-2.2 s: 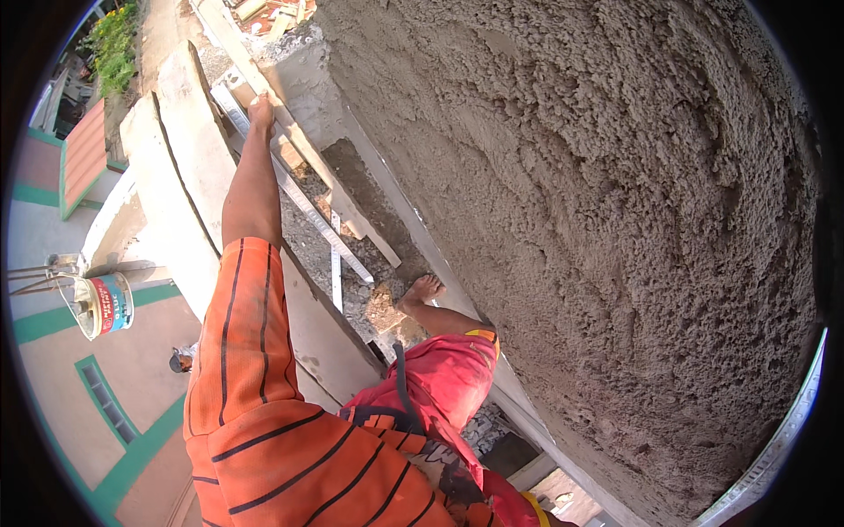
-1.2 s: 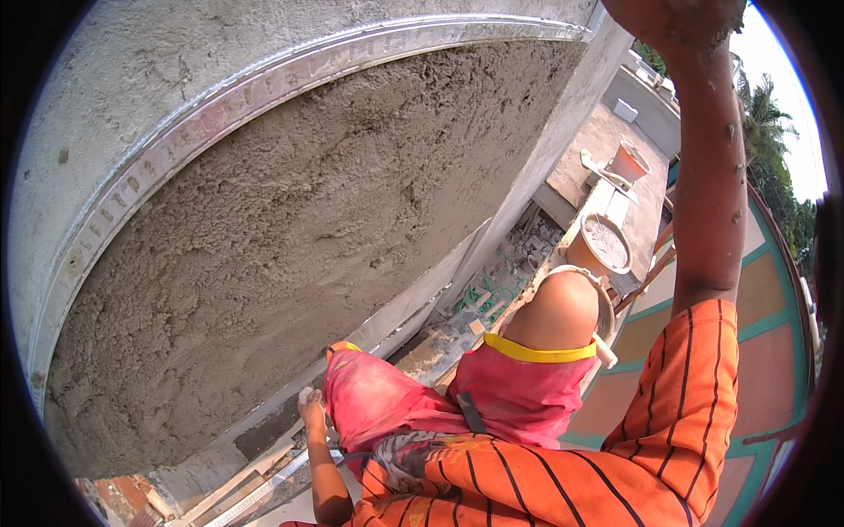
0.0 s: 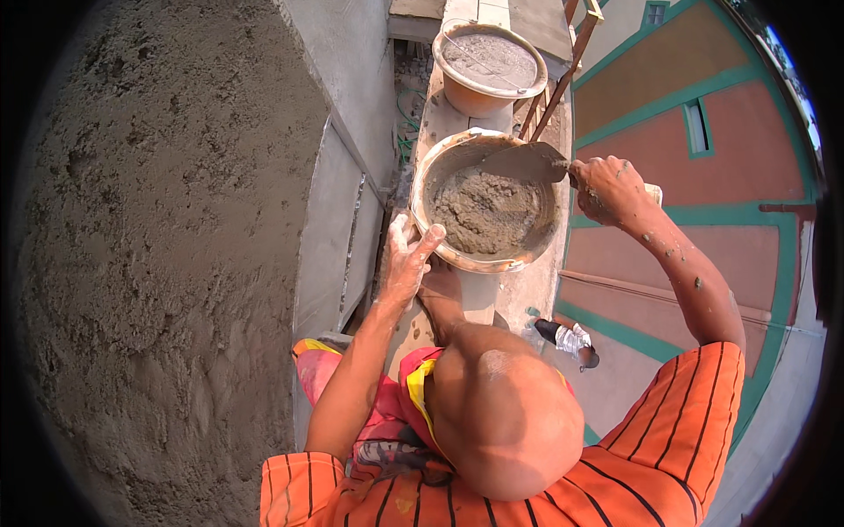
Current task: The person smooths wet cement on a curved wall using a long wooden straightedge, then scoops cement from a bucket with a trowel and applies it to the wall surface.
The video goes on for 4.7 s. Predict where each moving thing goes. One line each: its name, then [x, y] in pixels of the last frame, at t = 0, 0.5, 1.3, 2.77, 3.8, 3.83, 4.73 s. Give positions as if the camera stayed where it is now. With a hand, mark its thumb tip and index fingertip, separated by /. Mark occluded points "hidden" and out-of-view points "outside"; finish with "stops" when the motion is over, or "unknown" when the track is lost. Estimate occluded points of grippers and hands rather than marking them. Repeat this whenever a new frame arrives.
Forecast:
orange cement bucket with wire handle: [485, 200] [500, 212] [496, 212] hidden hidden hidden hidden
metal trowel with wooden handle: [557, 167] [564, 216] [673, 242] [705, 417] [787, 147] [780, 122] outside
left hand: [431, 231]/[407, 221] [448, 228]/[427, 212] [441, 196]/[437, 190] unknown
right hand: [582, 191]/[580, 186] [572, 233]/[578, 223] [667, 262]/[674, 248] [702, 437]/[697, 443] [779, 154]/[772, 175] [775, 134]/[770, 154] outside

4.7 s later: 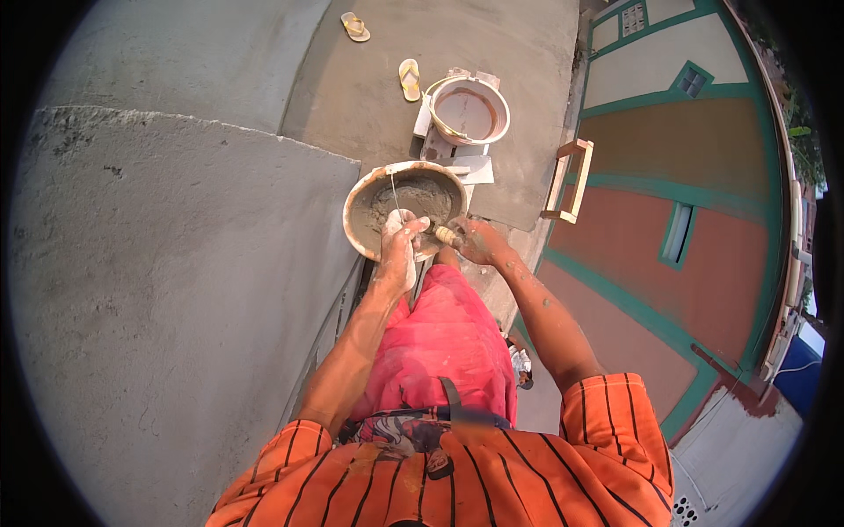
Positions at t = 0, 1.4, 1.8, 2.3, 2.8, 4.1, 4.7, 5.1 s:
orange cement bucket with wire handle: [405, 211] [429, 181] [428, 177] [427, 171] [433, 171] [439, 178] [416, 190] [358, 243]
metal trowel with wooden handle: [430, 228] [433, 167] [433, 167] [433, 167] [466, 149] [435, 195] [417, 179] [378, 202]
left hand: [423, 216]/[413, 217] [402, 208]/[394, 198] [403, 204]/[393, 196] [408, 195]/[396, 184] [414, 199]/[404, 189] [415, 211]/[412, 203] [389, 234]/[395, 234] [340, 307]/[345, 302]
right hand: [454, 240]/[454, 220] [462, 106]/[464, 115] [455, 109]/[452, 117] [443, 131]/[442, 139] [475, 170]/[486, 169] [434, 206]/[440, 209] [441, 188]/[431, 199] [418, 221]/[416, 210]

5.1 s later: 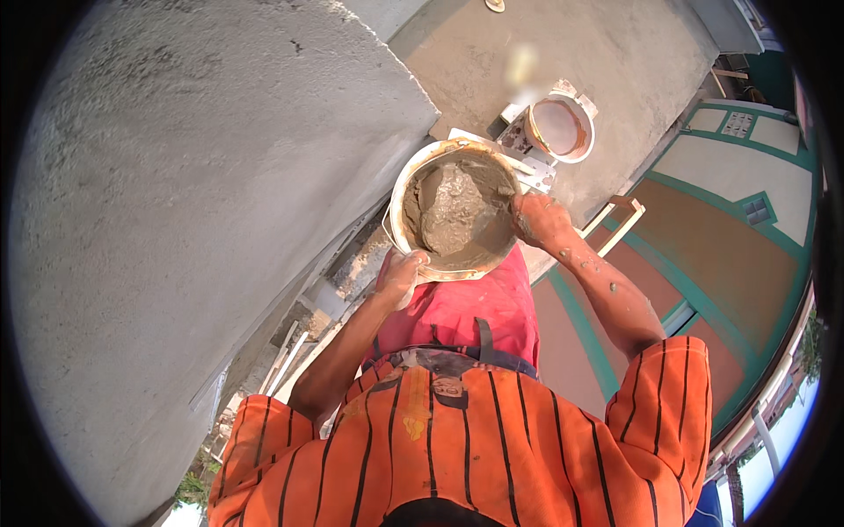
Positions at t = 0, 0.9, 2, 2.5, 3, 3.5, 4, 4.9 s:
orange cement bucket with wire handle: [456, 209] [388, 257] [379, 342] [359, 402] [342, 427] [320, 389] [312, 356] [310, 360]
metal trowel with wooden handle: [502, 196] [389, 255] [376, 371] [300, 411] [328, 444] [286, 405] [303, 348] [305, 363]
left hand: [418, 253]/[423, 250] [418, 283]/[418, 276] [419, 355]/[416, 350] [389, 404]/[390, 406] [370, 431]/[369, 430] [342, 395]/[340, 394] [327, 361]/[327, 358] [315, 370]/[321, 366]
right hand: [517, 221]/[519, 212] [391, 225]/[386, 218] [378, 346]/[387, 342] [297, 394]/[295, 388] [322, 424]/[319, 421] [286, 390]/[282, 384] [305, 338]/[301, 335] [310, 353]/[307, 350]

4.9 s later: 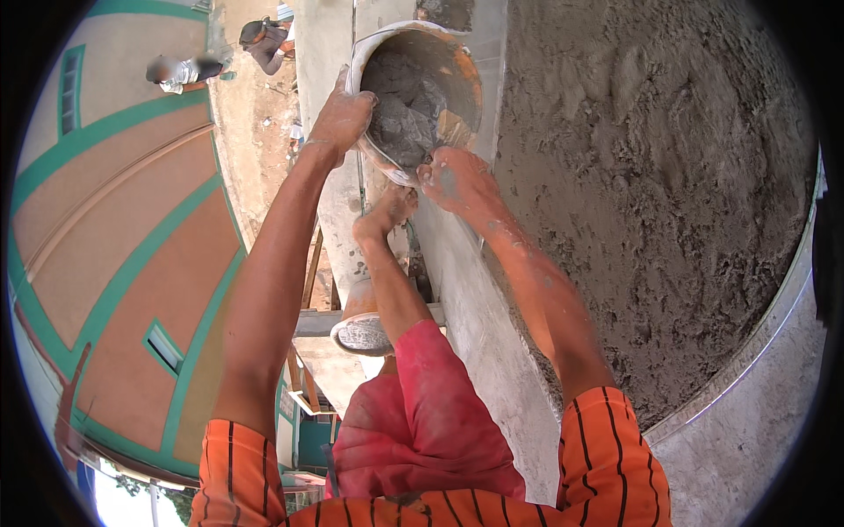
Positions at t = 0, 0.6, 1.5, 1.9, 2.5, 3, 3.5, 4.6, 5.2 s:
orange cement bucket with wire handle: [415, 101] [420, 100] [409, 107] [370, 117] [340, 139] [350, 139] [342, 137] [405, 116] [305, 192]
metal trowel with wooden handle: [435, 142] [476, 108] [460, 142] [456, 138] [499, 98] [503, 100] [490, 137] [447, 142] [376, 176]
left hand: [380, 91]/[366, 81] [387, 63]/[370, 68] [366, 93]/[354, 95] [309, 138]/[315, 141] [285, 163]/[292, 161] [282, 175]/[288, 170] [280, 168]/[284, 168] [366, 166]/[370, 166] [286, 249]/[293, 240]
right hand: [433, 165]/[445, 164] [481, 152]/[488, 149] [469, 170]/[474, 175] [463, 171]/[469, 176] [517, 123]/[513, 131] [495, 110]/[497, 118] [493, 159]/[493, 164] [453, 164]/[463, 159] [418, 178]/[417, 191]

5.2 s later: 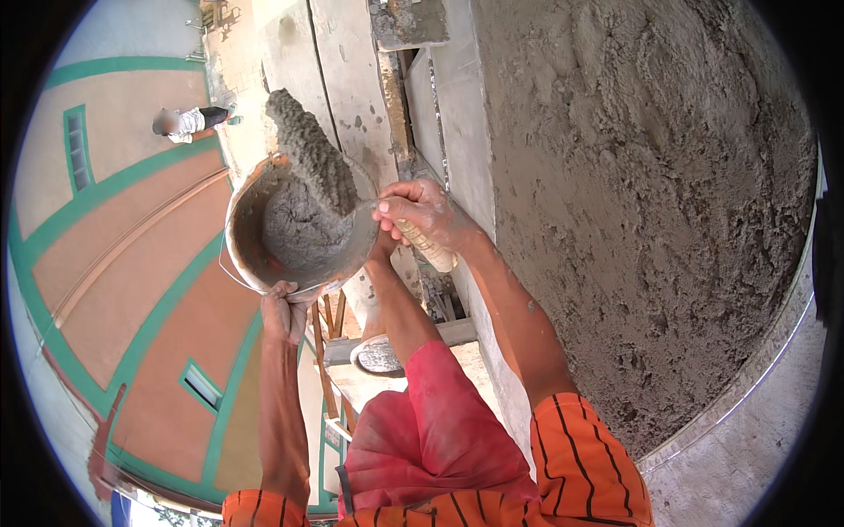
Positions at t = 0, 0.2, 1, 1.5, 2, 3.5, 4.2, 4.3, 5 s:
orange cement bucket with wire handle: [301, 227] [299, 253] [341, 255] [273, 277] [324, 294] [316, 194] [322, 187] [323, 187] [311, 185]
metal trowel with wooden handle: [350, 202] [520, 158] [417, 252] [313, 317] [512, 311] [471, 99] [558, 174] [564, 180] [545, 146]
left hand: [289, 282]/[295, 273] [289, 307]/[292, 301] [314, 327]/[322, 326] [268, 346]/[270, 340] [308, 361]/[295, 334] [298, 259]/[305, 260] [316, 236]/[318, 229] [317, 234]/[318, 227] [293, 227]/[269, 210]
right hand: [390, 197]/[394, 210] [522, 168]/[516, 184] [440, 280]/[450, 275] [361, 312]/[367, 318] [543, 333]/[551, 333] [482, 115]/[483, 125] [552, 197]/[560, 201] [557, 205]/[566, 209] [545, 180]/[542, 200]

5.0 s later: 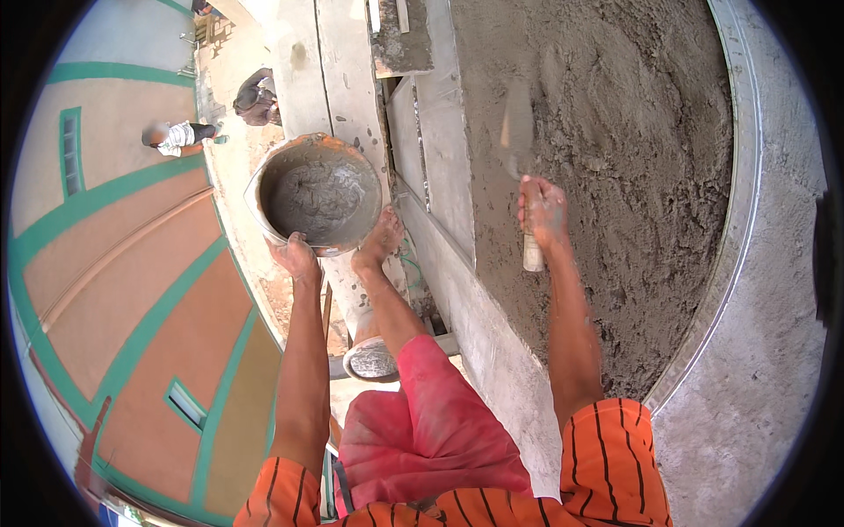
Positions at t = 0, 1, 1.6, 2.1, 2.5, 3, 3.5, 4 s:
orange cement bucket with wire handle: [316, 195] [313, 271] [260, 306] [305, 249] [236, 204] [264, 192] [362, 87] [291, 92]
metal trowel with wooden handle: [516, 161] [381, 270] [591, 218] [517, 133] [524, 172] [510, 163] [409, 172] [384, 152]
left hand: [299, 231]/[277, 215] [283, 341]/[248, 287] [243, 371]/[211, 328] [264, 324]/[240, 264] [189, 302]/[163, 240] [213, 258]/[197, 199] [275, 159]/[274, 89] [199, 175]/[191, 107]
right hand: [516, 187]/[515, 204] [400, 294]/[414, 292] [589, 222]/[576, 239] [519, 151]/[526, 159] [523, 205]/[537, 200] [523, 177]/[523, 191] [429, 204]/[442, 201] [403, 198]/[419, 199]

